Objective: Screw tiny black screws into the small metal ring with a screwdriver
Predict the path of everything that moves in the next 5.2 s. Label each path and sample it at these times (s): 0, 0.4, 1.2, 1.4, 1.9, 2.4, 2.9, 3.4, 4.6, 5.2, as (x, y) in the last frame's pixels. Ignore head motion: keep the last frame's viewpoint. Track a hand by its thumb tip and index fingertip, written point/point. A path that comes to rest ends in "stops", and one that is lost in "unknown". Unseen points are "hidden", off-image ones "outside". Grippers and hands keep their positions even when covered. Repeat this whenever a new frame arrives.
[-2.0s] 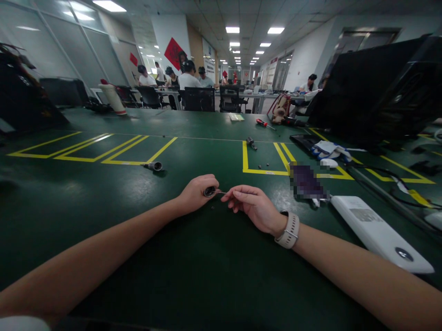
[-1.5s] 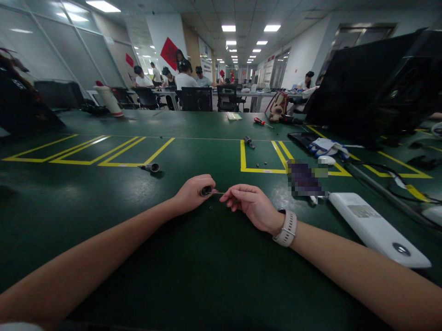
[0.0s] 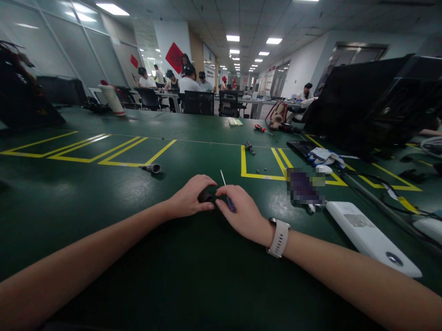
purple-handled screwdriver: (227, 193) (187, 189) (246, 161) (250, 162) (252, 162) (221, 215) (222, 215) (224, 214) (215, 236) (218, 233)
dark cylindrical part with metal ring: (207, 195) hidden hidden hidden hidden (250, 173) stops
dark cylindrical part with metal ring: (153, 169) (149, 167) (169, 184) (182, 198) (199, 223) (190, 181) (182, 187) (192, 197) (195, 203) (195, 203)
left hand: (214, 207)/(215, 189) (162, 162)/(158, 159) (174, 184)/(169, 188) (188, 200)/(182, 203) (213, 228)/(203, 221) (203, 187)/(199, 179) (196, 198)/(198, 183) (197, 201)/(202, 188) (204, 204)/(207, 194) (204, 202)/(206, 195)
right hand: (219, 203)/(215, 198) (185, 210)/(184, 203) (243, 171)/(242, 172) (247, 170)/(246, 170) (247, 169)/(247, 160) (218, 194)/(223, 219) (217, 197)/(222, 220) (211, 205)/(215, 222) (204, 233)/(204, 233) (206, 234)/(207, 236)

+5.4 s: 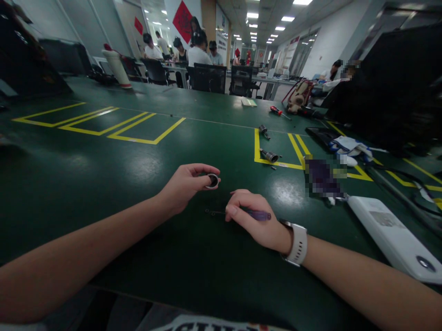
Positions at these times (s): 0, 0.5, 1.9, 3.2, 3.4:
left hand: (220, 180)/(221, 174) (215, 177)/(218, 171) (221, 185)/(224, 176) (217, 178)/(214, 167) (216, 178)/(216, 166)
right hand: (229, 207)/(232, 224) (229, 199)/(232, 219) (223, 214)/(224, 214) (223, 210)/(225, 224) (222, 211)/(232, 229)

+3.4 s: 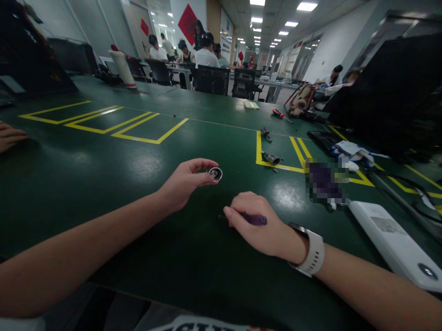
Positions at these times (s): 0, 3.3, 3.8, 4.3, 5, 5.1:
purple-handled screwdriver: (242, 218) hidden (253, 188) (246, 199) (240, 192) (245, 206)
dark cylindrical part with metal ring: (215, 174) (216, 174) (215, 179) (215, 186) stops
left hand: (219, 179)/(219, 167) (221, 184)/(223, 167) (221, 189)/(218, 178) (226, 192)/(222, 187) (220, 189)/(219, 189) (218, 189)/(219, 190)

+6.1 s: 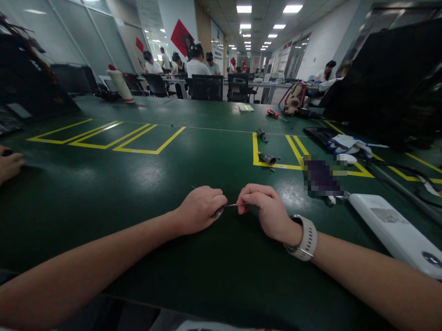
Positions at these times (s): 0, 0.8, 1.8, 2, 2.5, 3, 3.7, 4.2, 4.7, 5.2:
purple-handled screwdriver: (240, 204) (258, 213) (254, 211) (252, 203) (250, 204) (250, 199) (252, 200) (255, 200) (240, 221) (244, 217)
dark cylindrical part with metal ring: (218, 212) (214, 208) (216, 213) (215, 212) (212, 204) (215, 205) stops
right hand: (243, 197)/(240, 208) (240, 207)/(244, 221) (236, 205)/(242, 222) (238, 194)/(241, 210) (238, 197)/(238, 209) (241, 191)/(242, 203) (243, 189)/(248, 204) (246, 192)/(246, 204) (231, 221)/(229, 228) (233, 218)/(232, 226)

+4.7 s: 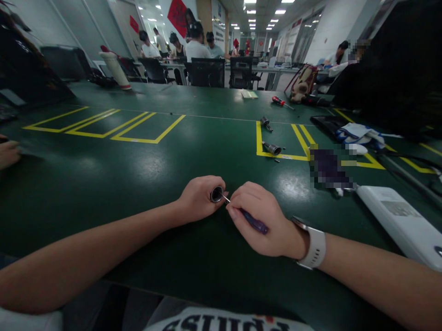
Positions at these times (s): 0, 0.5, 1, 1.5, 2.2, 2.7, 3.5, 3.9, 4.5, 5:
purple-handled screwdriver: (243, 213) (248, 210) (252, 194) (245, 224) (229, 212) (247, 191) (255, 199) (253, 187) stops
left hand: (224, 195)/(220, 197) (225, 196)/(221, 198) (225, 199)/(221, 200) (225, 202)/(223, 202) (225, 202)/(223, 202) (228, 202)/(223, 205) (227, 199)/(224, 201) (226, 195)/(221, 197) (224, 193)/(219, 196) (223, 191)/(220, 193)
right hand: (234, 213)/(231, 220) (236, 210)/(234, 218) (242, 190)/(241, 203) (232, 220)/(234, 229) (231, 233)/(232, 235) (246, 184)/(244, 196) (238, 199)/(242, 215) (246, 181)/(243, 195) (243, 185)/(242, 197) (243, 183)/(240, 192)

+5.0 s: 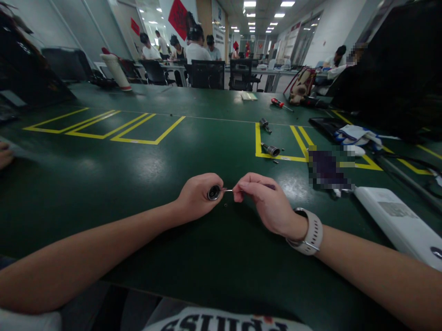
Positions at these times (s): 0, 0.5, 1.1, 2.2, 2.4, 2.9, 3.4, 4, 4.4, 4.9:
purple-handled screwdriver: (249, 188) (247, 188) (242, 208) (243, 195) (251, 194) (245, 188) (247, 187) (246, 187) (244, 185) (247, 187)
right hand: (241, 183)/(238, 192) (248, 180)/(247, 188) (232, 211)/(230, 217) (235, 194)/(231, 202) (241, 187)/(240, 202) (243, 180)/(242, 191) (243, 182)/(242, 194) (243, 179)/(241, 191) (245, 175)/(243, 187) (253, 173)/(255, 186)

